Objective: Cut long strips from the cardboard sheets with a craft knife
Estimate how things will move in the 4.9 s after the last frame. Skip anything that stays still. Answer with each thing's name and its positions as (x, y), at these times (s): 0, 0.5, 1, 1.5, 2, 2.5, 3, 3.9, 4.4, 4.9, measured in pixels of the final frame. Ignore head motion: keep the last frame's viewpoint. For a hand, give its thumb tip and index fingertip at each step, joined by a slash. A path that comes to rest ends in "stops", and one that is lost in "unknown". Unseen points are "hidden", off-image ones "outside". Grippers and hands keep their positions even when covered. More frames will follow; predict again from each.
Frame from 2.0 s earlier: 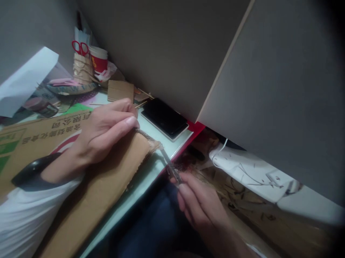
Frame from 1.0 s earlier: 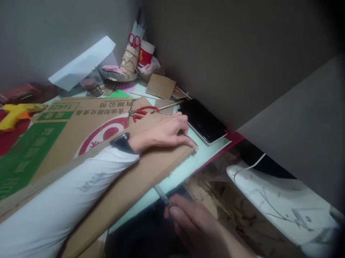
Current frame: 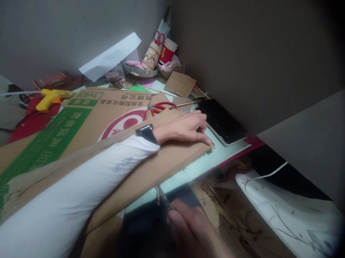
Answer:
metal craft knife: (170, 195) (165, 197) (179, 187) (177, 185) (180, 185) (172, 183) (167, 189) (164, 196) (168, 195) (158, 194)
long plain brown cardboard strip: (127, 183) (128, 181) (138, 176) (138, 172) (143, 162) (144, 164) (141, 169) (136, 169) (136, 172) (136, 173)
left hand: (213, 146)/(198, 137) (214, 141)/(200, 134) (220, 133)/(206, 129) (214, 128)/(203, 125) (222, 119)/(206, 120) (231, 121)/(211, 123) (226, 120)/(209, 121) (225, 111)/(208, 116) (218, 118)/(204, 121) (222, 118)/(206, 122)

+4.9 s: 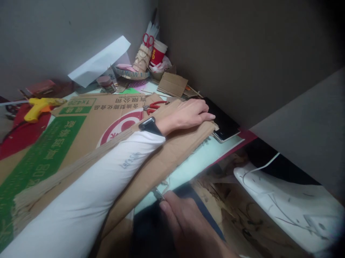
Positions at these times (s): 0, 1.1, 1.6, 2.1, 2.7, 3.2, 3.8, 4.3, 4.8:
metal craft knife: (159, 196) hidden (161, 205) (163, 197) (157, 199) (158, 198) (157, 205) (145, 197) (145, 202)
long plain brown cardboard strip: (135, 178) (132, 179) (138, 177) (120, 174) (113, 184) (118, 171) (119, 161) (123, 161) (120, 175)
left hand: (216, 116)/(200, 121) (206, 114)/(194, 119) (214, 108)/(203, 114) (150, 140)/(165, 127) (141, 149)/(153, 134) (141, 137)/(137, 123) (123, 127)/(124, 112) (123, 131)/(127, 119) (136, 139)/(136, 135)

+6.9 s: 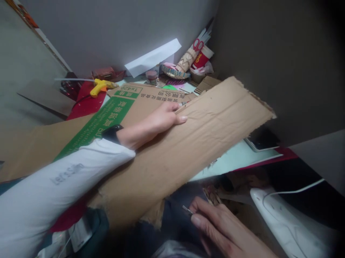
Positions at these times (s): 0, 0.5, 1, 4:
metal craft knife: (189, 211) (191, 198) (178, 207) (237, 136)
right hand: (190, 217)/(187, 223) (194, 199)/(205, 226) (183, 212)/(185, 232) (231, 142)/(229, 147)

